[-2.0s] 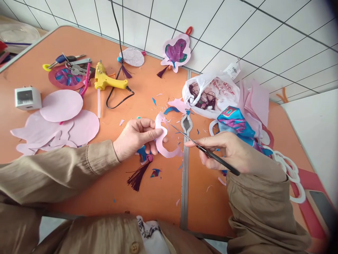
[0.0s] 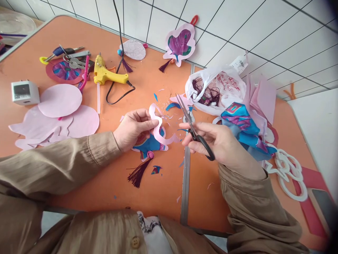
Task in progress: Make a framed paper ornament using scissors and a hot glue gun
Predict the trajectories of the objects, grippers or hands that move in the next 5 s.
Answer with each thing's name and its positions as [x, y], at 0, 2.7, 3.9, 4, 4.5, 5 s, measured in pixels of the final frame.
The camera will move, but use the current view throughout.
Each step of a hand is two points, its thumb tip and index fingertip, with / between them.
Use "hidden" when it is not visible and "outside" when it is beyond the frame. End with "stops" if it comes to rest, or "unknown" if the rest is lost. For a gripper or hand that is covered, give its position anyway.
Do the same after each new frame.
black-handled scissors: [193, 131] [201, 135] [205, 156] stops
pink cut-out paper frame: [160, 128] [179, 114] [170, 155] [171, 152] [150, 139] [152, 141]
left hand: [166, 122]/[157, 122] [159, 126]/[160, 130] [134, 125]/[130, 131] [127, 127]/[124, 131] [137, 137]/[139, 124] [135, 125]/[137, 131]
right hand: [182, 142]/[177, 128] [200, 140]/[201, 134] [173, 145]/[180, 144] [168, 144]/[177, 140] [148, 130]/[157, 129] [152, 128]/[160, 130]

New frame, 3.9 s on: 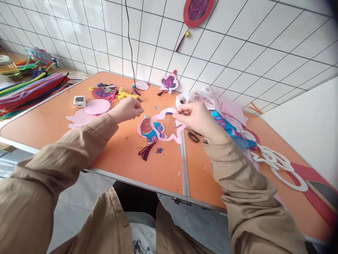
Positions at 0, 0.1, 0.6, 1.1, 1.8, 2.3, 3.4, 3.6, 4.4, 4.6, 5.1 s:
pink cut-out paper frame: [168, 126] [168, 124] [155, 130] [156, 130] [154, 129] [155, 130] [152, 132] [151, 127] [153, 132] stops
left hand: [145, 113]/[143, 117] [140, 119]/[138, 121] [145, 129]/[147, 121] [145, 118]/[146, 123] [148, 124]/[146, 126] [149, 126]/[147, 126] [151, 119]/[145, 123] unknown
right hand: [169, 116]/[173, 119] [165, 115]/[171, 118] [154, 119]/[159, 123] [156, 119]/[161, 123] [159, 124]/[165, 128] [163, 131]/[159, 122] [158, 127]/[162, 127] [159, 125]/[163, 124] [157, 122]/[168, 129] [158, 123]/[166, 130] [156, 122]/[164, 130]

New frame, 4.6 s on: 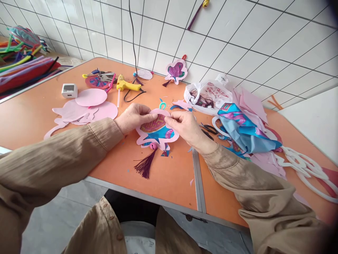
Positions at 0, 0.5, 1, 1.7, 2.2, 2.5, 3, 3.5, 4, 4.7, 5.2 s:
pink cut-out paper frame: [157, 129] [157, 132] [156, 132] [156, 134] [159, 130] [163, 127] [163, 126] [164, 128] [162, 127] [159, 124] [155, 120]
blue patterned ornament with dark tassel: [157, 129] [157, 132] [156, 132] [156, 134] [159, 130] [164, 127] [163, 127] [164, 127] [163, 127] [160, 124] [155, 120]
left hand: [160, 117]/[150, 122] [161, 117]/[149, 124] [162, 117]/[151, 124] [162, 117]/[151, 125] [165, 114]/[162, 121] [165, 126]/[168, 122] [166, 117]/[159, 124] [153, 97]/[154, 121] [160, 104]/[153, 122] [156, 109]/[150, 119] [152, 105]/[146, 116]
right hand: [164, 118]/[175, 126] [162, 117]/[172, 127] [164, 117]/[171, 128] [162, 120]/[167, 129] [169, 116]/[168, 125] [174, 126]/[164, 126] [172, 117]/[171, 126] [173, 111]/[193, 123] [169, 112]/[187, 122] [174, 104]/[177, 118] [167, 116]/[172, 122]

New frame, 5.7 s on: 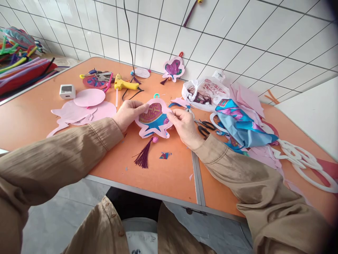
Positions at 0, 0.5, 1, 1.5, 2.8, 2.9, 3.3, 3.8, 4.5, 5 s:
pink cut-out paper frame: [154, 119] [155, 117] [158, 117] [158, 116] [144, 73] [158, 105] [161, 135] [160, 135] [170, 124] [160, 141]
blue patterned ornament with dark tassel: [154, 119] [155, 117] [158, 117] [158, 116] [142, 73] [158, 105] [159, 133] [159, 135] [157, 142] [157, 140]
left hand: [150, 105]/[146, 114] [151, 105]/[148, 114] [151, 108]/[150, 115] [151, 106]/[149, 112] [126, 72]/[133, 73] [147, 94]/[147, 100] [163, 113]/[152, 119] [159, 117]/[158, 122] [163, 128]/[160, 130] [161, 118]/[157, 125]
right hand: [166, 112]/[172, 122] [170, 110]/[173, 120] [173, 105]/[167, 103] [173, 106]/[170, 105] [175, 104]/[178, 100] [180, 104]/[181, 98] [179, 114]/[183, 82] [174, 124]/[168, 126] [199, 112]/[193, 102] [163, 123]/[164, 124]

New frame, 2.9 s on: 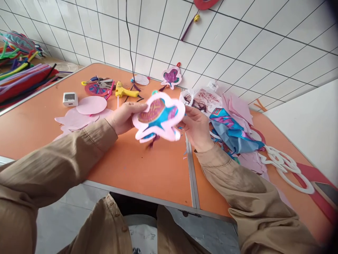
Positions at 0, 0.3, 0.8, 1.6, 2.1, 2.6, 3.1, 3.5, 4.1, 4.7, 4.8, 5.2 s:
pink cut-out paper frame: [159, 117] [161, 145] [160, 144] [170, 138] [160, 149] [172, 138] [171, 152] [160, 145] [161, 140] [161, 138] [160, 139] [158, 140]
blue patterned ornament with dark tassel: [158, 116] [160, 143] [159, 143] [158, 151] [158, 148] [155, 150] [161, 144] [159, 144] [161, 140] [160, 138] [160, 139] [158, 140]
left hand: [149, 106]/[149, 112] [164, 125]/[154, 130] [159, 127]/[158, 131] [163, 138]/[160, 139] [161, 128]/[157, 134] [162, 140]/[157, 138] [160, 132]/[155, 131] [156, 123]/[156, 128] [161, 126]/[153, 132] [158, 128]/[152, 130] [156, 130]/[153, 130] [157, 125]/[157, 129]
right hand: [179, 115]/[180, 109] [178, 126]/[181, 100] [174, 134]/[167, 137] [195, 129]/[191, 121] [163, 132]/[164, 133] [175, 124]/[180, 123] [174, 129]/[178, 128] [164, 129]/[166, 128] [178, 114]/[176, 113] [167, 124]/[171, 130] [166, 125]/[171, 131] [163, 128]/[172, 135]

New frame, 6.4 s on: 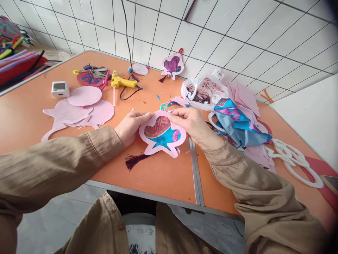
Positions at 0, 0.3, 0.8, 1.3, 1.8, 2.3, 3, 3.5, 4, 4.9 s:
pink cut-out paper frame: [163, 133] [161, 133] [162, 135] [160, 136] [159, 138] [160, 138] [160, 138] [158, 139] [158, 137] [165, 123]
blue patterned ornament with dark tassel: [162, 133] [161, 133] [161, 134] [160, 136] [159, 138] [159, 138] [160, 138] [158, 139] [158, 137] [165, 123]
left hand: [158, 111]/[154, 122] [151, 102]/[157, 120] [151, 105]/[156, 120] [157, 115]/[154, 122] [156, 115]/[153, 123] [164, 122]/[157, 124] [161, 125]/[159, 126] [160, 121]/[153, 130] [156, 104]/[153, 123] [150, 100]/[153, 119]
right hand: [164, 116]/[171, 124] [165, 116]/[173, 125] [165, 118]/[170, 125] [165, 119]/[170, 126] [164, 119]/[170, 129] [165, 119]/[171, 130] [162, 120]/[165, 128] [159, 121]/[164, 128] [163, 119]/[168, 129] [174, 107]/[178, 119]

